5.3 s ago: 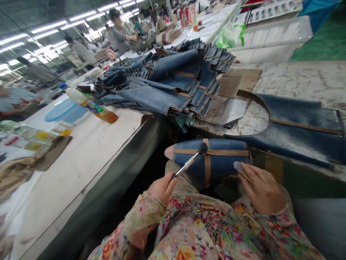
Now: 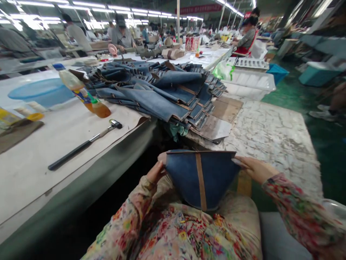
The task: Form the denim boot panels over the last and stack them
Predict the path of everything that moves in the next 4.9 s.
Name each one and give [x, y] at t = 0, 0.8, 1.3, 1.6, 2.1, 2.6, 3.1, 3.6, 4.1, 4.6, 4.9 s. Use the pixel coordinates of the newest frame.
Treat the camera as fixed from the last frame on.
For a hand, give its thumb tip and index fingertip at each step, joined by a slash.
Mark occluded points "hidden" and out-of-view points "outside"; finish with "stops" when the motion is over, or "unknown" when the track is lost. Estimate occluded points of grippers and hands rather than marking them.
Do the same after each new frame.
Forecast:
small flat metal scraper: [239, 163] [239, 185] [242, 183] [241, 168] [245, 178] [236, 168] [213, 164] [207, 165] [205, 165] [203, 163] [203, 160]
denim boot panel with tan seams: [201, 177] [197, 163] [198, 165] [198, 163] [198, 163] [198, 162] [199, 161] [200, 165] stops
left hand: [163, 158]/[166, 158] [217, 171]/[224, 163] [215, 170]/[219, 165] [220, 172]/[224, 165] [233, 174]/[234, 167] [227, 173]/[228, 166] [207, 169]/[209, 161] [196, 178]/[199, 166] [198, 170]/[199, 163] [199, 170]/[202, 165] [201, 168]/[202, 164]
right hand: [240, 163]/[233, 157] [237, 185]/[233, 175] [238, 182]/[234, 172] [234, 166]/[231, 160] [246, 177]/[240, 174] [240, 175]/[235, 167] [214, 171]/[209, 163] [210, 171]/[205, 164] [207, 169]/[203, 164] [207, 168]/[202, 163] [206, 163]/[203, 159]

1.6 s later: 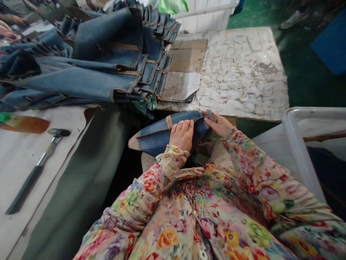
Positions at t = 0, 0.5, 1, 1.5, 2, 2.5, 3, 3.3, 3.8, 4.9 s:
small flat metal scraper: [211, 116] [219, 125] [205, 120] [181, 127] [175, 130] [175, 131] [172, 131] [172, 127] [166, 126] [155, 134]
left hand: [191, 130]/[194, 121] [204, 127]/[204, 119] [198, 128]/[199, 121] [177, 134]/[177, 125] [169, 148]/[169, 135] [168, 139]/[167, 132] [169, 139]/[172, 132] [170, 136]/[171, 131] [160, 141]/[161, 133] [142, 148]/[141, 140]
right hand: [203, 118]/[201, 113] [219, 124]/[215, 123] [209, 125]/[203, 119] [183, 133]/[178, 127] [181, 135]/[174, 129] [177, 134]/[173, 130] [176, 133]/[172, 130] [175, 129]/[172, 125] [171, 131]/[165, 129] [159, 137]/[155, 135]

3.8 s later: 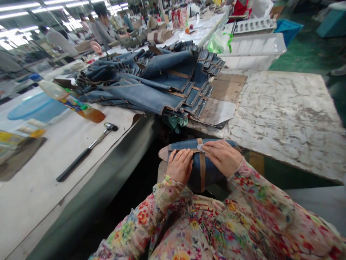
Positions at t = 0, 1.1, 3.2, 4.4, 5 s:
black-handled hammer: [89, 149] [89, 149] hidden [216, 161] [170, 171]
small flat metal scraper: [202, 148] [189, 152] [223, 161] [226, 162] [225, 163]
left hand: [192, 160]/[195, 153] [172, 161]/[173, 153] unknown
right hand: [207, 155]/[200, 150] [192, 156]/[187, 153] [228, 167]/[223, 159] [231, 171]/[226, 162] [229, 173]/[225, 163]

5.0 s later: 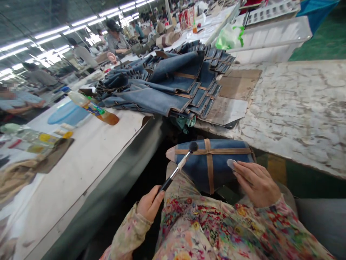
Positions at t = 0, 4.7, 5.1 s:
black-handled hammer: [176, 171] [102, 150] [102, 150]
small flat metal scraper: [232, 165] [245, 80] [245, 133]
denim boot panel with tan seams: [210, 162] hidden [166, 96]
denim boot panel with tan seams: [175, 66] [182, 128] [208, 161]
left hand: [164, 193]/[165, 194] [134, 143]/[134, 137] [173, 160]/[173, 155]
right hand: [237, 175]/[232, 165] [216, 101]/[226, 98] [238, 138]/[249, 143]

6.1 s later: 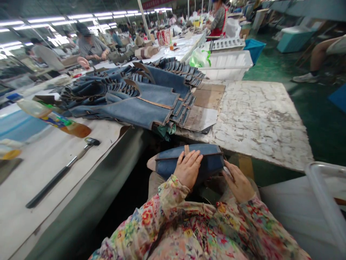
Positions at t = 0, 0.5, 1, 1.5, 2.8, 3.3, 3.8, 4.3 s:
small flat metal scraper: [227, 172] [229, 170] [225, 155] [206, 158] [191, 162] [191, 159] [190, 156] [178, 160]
left hand: [199, 165]/[203, 157] [213, 166]/[212, 156] [223, 166]/[220, 155] [201, 164]/[202, 158] [185, 165]/[187, 161] [187, 166]/[188, 160] [182, 167]/[185, 160] [173, 168]/[176, 160]
right hand: [224, 173]/[222, 161] [227, 171]/[223, 158] [230, 161]/[226, 151] [209, 165]/[204, 157] [195, 165]/[189, 162] [194, 163]/[190, 160] [195, 160]/[190, 156] [181, 163]/[178, 160]

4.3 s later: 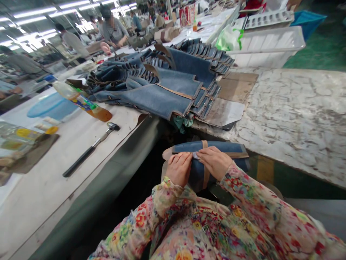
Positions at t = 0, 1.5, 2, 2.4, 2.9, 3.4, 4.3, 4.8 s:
black-handled hammer: [94, 147] [100, 143] [184, 172] [182, 168] [184, 175] [199, 167] [227, 166] [157, 145]
small flat metal scraper: [197, 155] [217, 163] [220, 166] [221, 166] [223, 167] [225, 168] [229, 171] [252, 160]
left hand: [191, 163]/[194, 155] [96, 155]/[91, 162] [168, 189]/[169, 192] [169, 185]/[169, 189] [168, 194]/[169, 192] [183, 184]/[184, 186] [205, 178]/[202, 178] [149, 161]/[148, 159]
right hand: [200, 159]/[196, 155] [224, 171]/[217, 162] [226, 174]/[219, 164] [228, 174]/[221, 164] [229, 176]/[224, 165] [231, 177]/[225, 166] [235, 180]/[229, 169] [248, 165]/[247, 157]

